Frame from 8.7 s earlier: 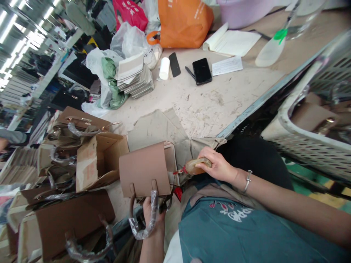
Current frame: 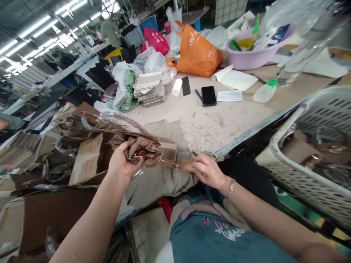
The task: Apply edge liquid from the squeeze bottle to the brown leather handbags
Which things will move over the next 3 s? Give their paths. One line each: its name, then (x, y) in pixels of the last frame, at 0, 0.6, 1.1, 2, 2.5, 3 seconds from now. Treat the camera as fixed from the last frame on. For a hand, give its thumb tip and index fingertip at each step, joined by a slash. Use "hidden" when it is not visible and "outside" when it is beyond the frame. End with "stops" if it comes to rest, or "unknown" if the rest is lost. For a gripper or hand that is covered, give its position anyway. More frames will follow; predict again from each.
amber squeeze bottle with red nozzle: (189, 166) (191, 161) (194, 156) (195, 155) (195, 156) (196, 162)
right hand: (197, 168)/(192, 166) (195, 161)/(194, 158) (197, 155)/(198, 153) (198, 155)/(198, 153) (197, 154)/(198, 152) (196, 160)/(197, 157)

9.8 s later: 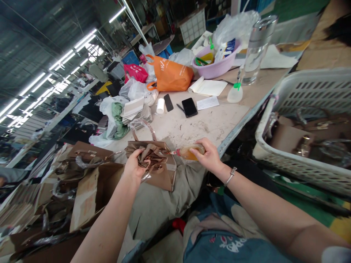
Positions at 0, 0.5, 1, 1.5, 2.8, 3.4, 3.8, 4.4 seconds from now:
brown leather handbag: hidden (153, 162) (152, 164) (151, 164) (138, 173) (138, 173) (140, 171) (140, 171)
amber squeeze bottle with red nozzle: (191, 152) (191, 155) (190, 156) (189, 160) (185, 165) (183, 166) stops
right hand: (192, 149)/(195, 146) (191, 152)/(193, 148) (191, 154)/(193, 151) (190, 157)/(191, 154) (185, 160)/(187, 157) (186, 164)/(185, 161) (188, 167)/(183, 164) (185, 164)/(183, 161)

